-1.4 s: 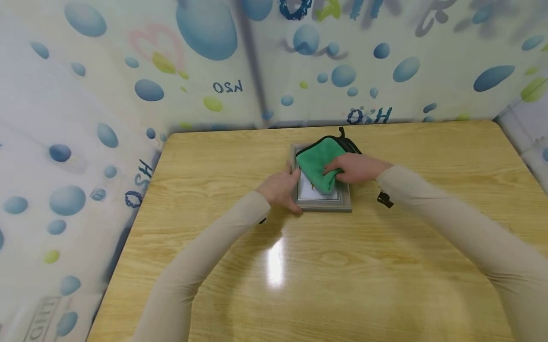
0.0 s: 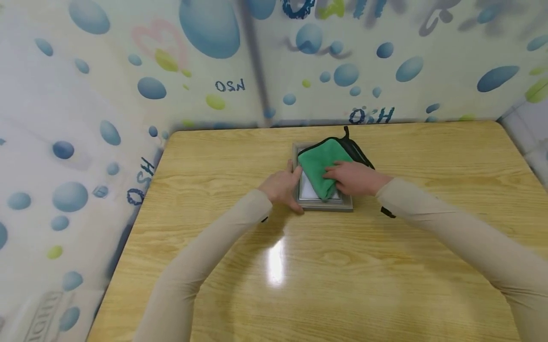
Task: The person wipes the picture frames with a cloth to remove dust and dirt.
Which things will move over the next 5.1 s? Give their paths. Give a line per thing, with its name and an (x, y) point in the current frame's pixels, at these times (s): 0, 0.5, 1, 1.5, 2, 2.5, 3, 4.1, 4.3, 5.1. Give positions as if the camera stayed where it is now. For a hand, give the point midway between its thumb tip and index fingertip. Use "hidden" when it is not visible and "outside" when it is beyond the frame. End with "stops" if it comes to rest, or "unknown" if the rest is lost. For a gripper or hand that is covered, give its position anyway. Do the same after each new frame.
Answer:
green cloth with black trim: (330, 165) (320, 166) (321, 167) (335, 169) (319, 172) (323, 174) (333, 174) (337, 176) (338, 177) (342, 156)
right hand: (324, 179) (306, 183) (312, 185) (335, 183) (309, 188) (320, 190) (329, 189) (335, 191) (341, 189) (354, 156)

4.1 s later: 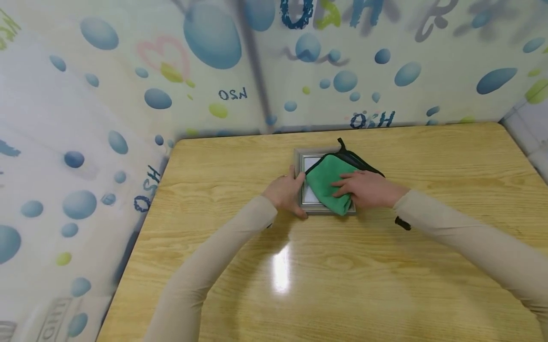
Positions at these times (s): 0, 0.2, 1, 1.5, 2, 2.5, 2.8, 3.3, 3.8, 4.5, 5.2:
green cloth with black trim: (338, 180) (339, 180) (343, 160) (357, 155) (339, 180) (336, 187) (328, 187) (322, 187) (339, 187) (324, 188) (330, 187)
right hand: (337, 194) (343, 192) (355, 159) (363, 143) (346, 187) (335, 205) (317, 205) (308, 207) (339, 205) (313, 205) (325, 205)

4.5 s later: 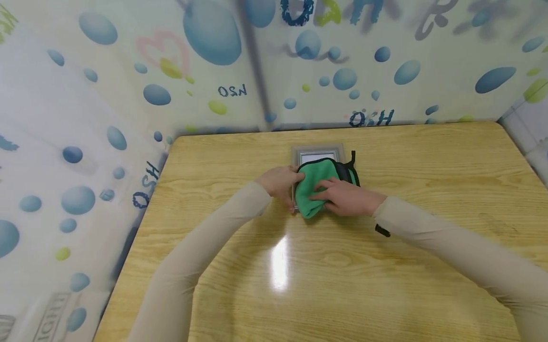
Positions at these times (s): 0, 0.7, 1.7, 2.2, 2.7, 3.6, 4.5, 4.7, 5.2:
green cloth with black trim: (323, 185) (329, 184) (343, 199) (340, 200) (318, 201) (325, 201) (334, 198) (322, 200) (323, 199)
right hand: (312, 203) (324, 203) (348, 219) (339, 219) (310, 216) (320, 223) (327, 213) (313, 213) (316, 215)

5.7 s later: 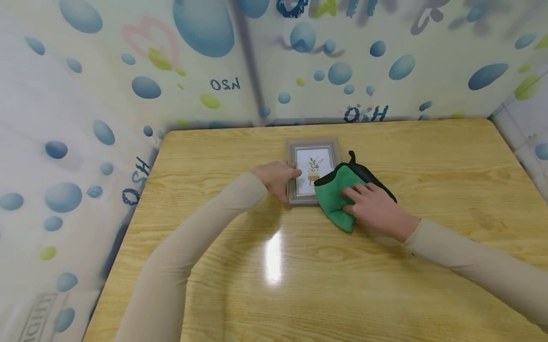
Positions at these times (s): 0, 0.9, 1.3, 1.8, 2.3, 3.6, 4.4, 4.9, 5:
green cloth with black trim: (348, 194) (362, 177) (371, 165) (379, 161) (392, 159) (335, 192) (315, 199) (308, 219) (307, 225)
left hand: (291, 191) (290, 190) (289, 190) (289, 191) (284, 187) (290, 182) stops
right hand: (343, 208) (380, 182) (388, 164) (392, 156) (404, 149) (321, 209) (304, 220) (296, 243) (293, 249)

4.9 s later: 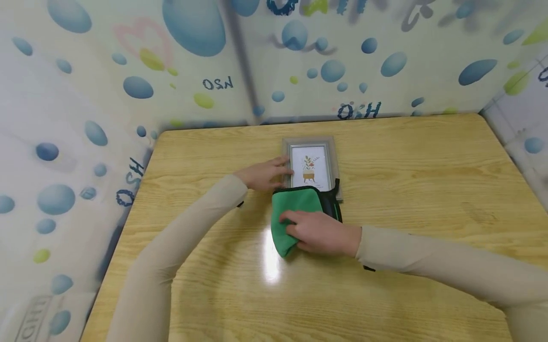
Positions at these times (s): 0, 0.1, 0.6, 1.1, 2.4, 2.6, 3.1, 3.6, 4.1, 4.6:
green cloth with black trim: (302, 217) (302, 222) (303, 237) (302, 238) (303, 237) (303, 238) (304, 239) (281, 212) (274, 195) (275, 194)
left hand: (284, 180) (284, 180) (277, 183) (275, 202) (267, 232) (272, 231) (278, 219) (270, 184) (274, 166) (280, 173)
right hand: (290, 241) (288, 247) (283, 249) (316, 194) (327, 160) (327, 160) (327, 162) stops

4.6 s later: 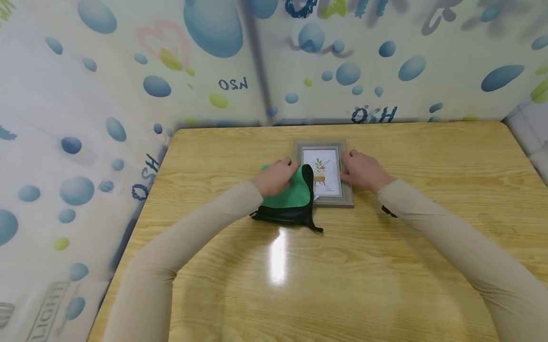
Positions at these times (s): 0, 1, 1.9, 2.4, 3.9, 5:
green cloth with black trim: (285, 196) (292, 182) (292, 158) (289, 186) (288, 183) (290, 196)
left hand: (291, 175) (294, 169) (294, 146) (292, 169) (292, 172) (292, 180)

